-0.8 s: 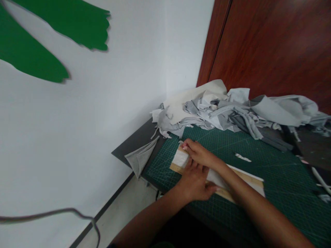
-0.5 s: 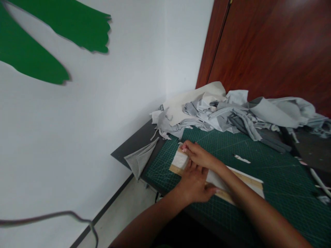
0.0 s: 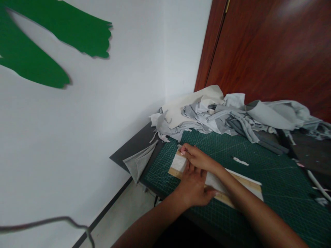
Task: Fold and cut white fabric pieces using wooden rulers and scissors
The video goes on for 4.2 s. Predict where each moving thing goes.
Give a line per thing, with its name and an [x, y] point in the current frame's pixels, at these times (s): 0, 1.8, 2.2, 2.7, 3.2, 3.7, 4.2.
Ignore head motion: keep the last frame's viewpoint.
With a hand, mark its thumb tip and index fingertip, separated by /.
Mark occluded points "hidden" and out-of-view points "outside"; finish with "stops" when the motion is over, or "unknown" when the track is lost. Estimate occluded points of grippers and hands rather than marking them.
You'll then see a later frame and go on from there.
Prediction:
pink tailor's chalk: [183, 152] [146, 206] [144, 164] [178, 146] [178, 147] hidden hidden
left hand: [219, 193]/[208, 166] [217, 195]/[211, 167] [214, 191]/[210, 169] [219, 194]/[210, 171] stops
right hand: [182, 153]/[183, 155] [150, 210]/[133, 215] [149, 167]/[142, 167] [177, 146]/[176, 148] [180, 147]/[176, 149] [180, 149]/[177, 151] [181, 150]/[177, 152]

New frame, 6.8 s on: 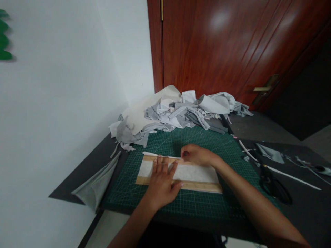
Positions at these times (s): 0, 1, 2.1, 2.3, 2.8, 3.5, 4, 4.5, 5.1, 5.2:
left hand: [182, 184]/[177, 163] [184, 189]/[178, 166] [196, 194]/[178, 170] [195, 194]/[178, 170] [195, 195]/[178, 169] [191, 191]/[187, 171] [191, 192]/[187, 171] [191, 192]/[186, 171] [187, 190]/[188, 172] [186, 189]/[188, 172]
right hand: [183, 158]/[183, 158] [188, 166]/[185, 163] [185, 167]/[187, 167] [184, 173]/[187, 177] [187, 169]/[189, 172] [207, 169]/[202, 162] [206, 174]/[201, 162] [207, 168]/[204, 160] [207, 169]/[201, 164] [207, 168]/[201, 166]

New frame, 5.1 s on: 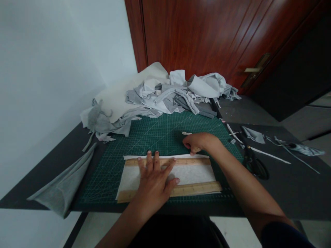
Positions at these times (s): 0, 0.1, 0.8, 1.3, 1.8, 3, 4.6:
left hand: [174, 179]/[175, 160] [173, 178]/[175, 160] [175, 178]/[174, 160] [171, 178]/[174, 160] [171, 178]/[176, 163] [173, 181]/[176, 163] [179, 181]/[168, 163]
right hand: [195, 156]/[189, 151] [195, 155]/[189, 153] [203, 154]/[196, 148] [202, 154]/[196, 148] [202, 154]/[196, 148] [203, 155]/[197, 149] [181, 169]/[181, 174]

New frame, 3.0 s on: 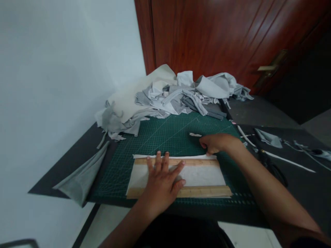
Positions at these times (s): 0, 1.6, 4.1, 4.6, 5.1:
left hand: [180, 181]/[184, 163] [186, 181]/[175, 162] [136, 165]/[141, 159] stops
right hand: [211, 156]/[205, 150] [188, 169]/[188, 174] unknown

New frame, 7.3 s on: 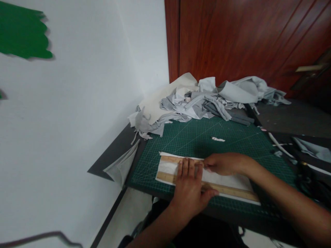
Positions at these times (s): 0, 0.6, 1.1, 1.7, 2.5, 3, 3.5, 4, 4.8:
pink tailor's chalk: hidden [221, 152] [223, 153] [204, 160] [202, 158] [201, 157] hidden hidden hidden
left hand: [216, 193]/[200, 164] [218, 195]/[202, 163] [219, 196]/[202, 163] [221, 201]/[202, 164] [223, 203]/[202, 164] [224, 205]/[201, 164] [225, 205]/[201, 163] [225, 204]/[200, 163] [224, 202]/[201, 164]
right hand: [210, 170]/[208, 174] [225, 161]/[220, 158] [225, 161]/[221, 158] [208, 162]/[204, 165] [207, 159]/[203, 162] [202, 157]/[202, 160] [196, 157]/[195, 159] [200, 159]/[196, 161] [239, 166]/[229, 167]

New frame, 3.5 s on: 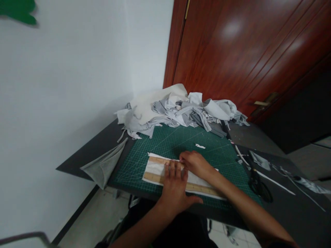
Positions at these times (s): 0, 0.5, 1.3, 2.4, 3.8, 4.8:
pink tailor's chalk: hidden hidden hidden [139, 165] [159, 157] [163, 151]
left hand: [204, 203]/[186, 166] [204, 202]/[186, 166] [203, 201]/[186, 167] [186, 175]/[175, 171] [207, 207]/[188, 168] [201, 203]/[186, 167]
right hand: [183, 161]/[182, 163] [186, 163]/[183, 164] [216, 170]/[208, 171] [141, 167]/[136, 171] [162, 157]/[158, 160] [165, 152]/[163, 154]

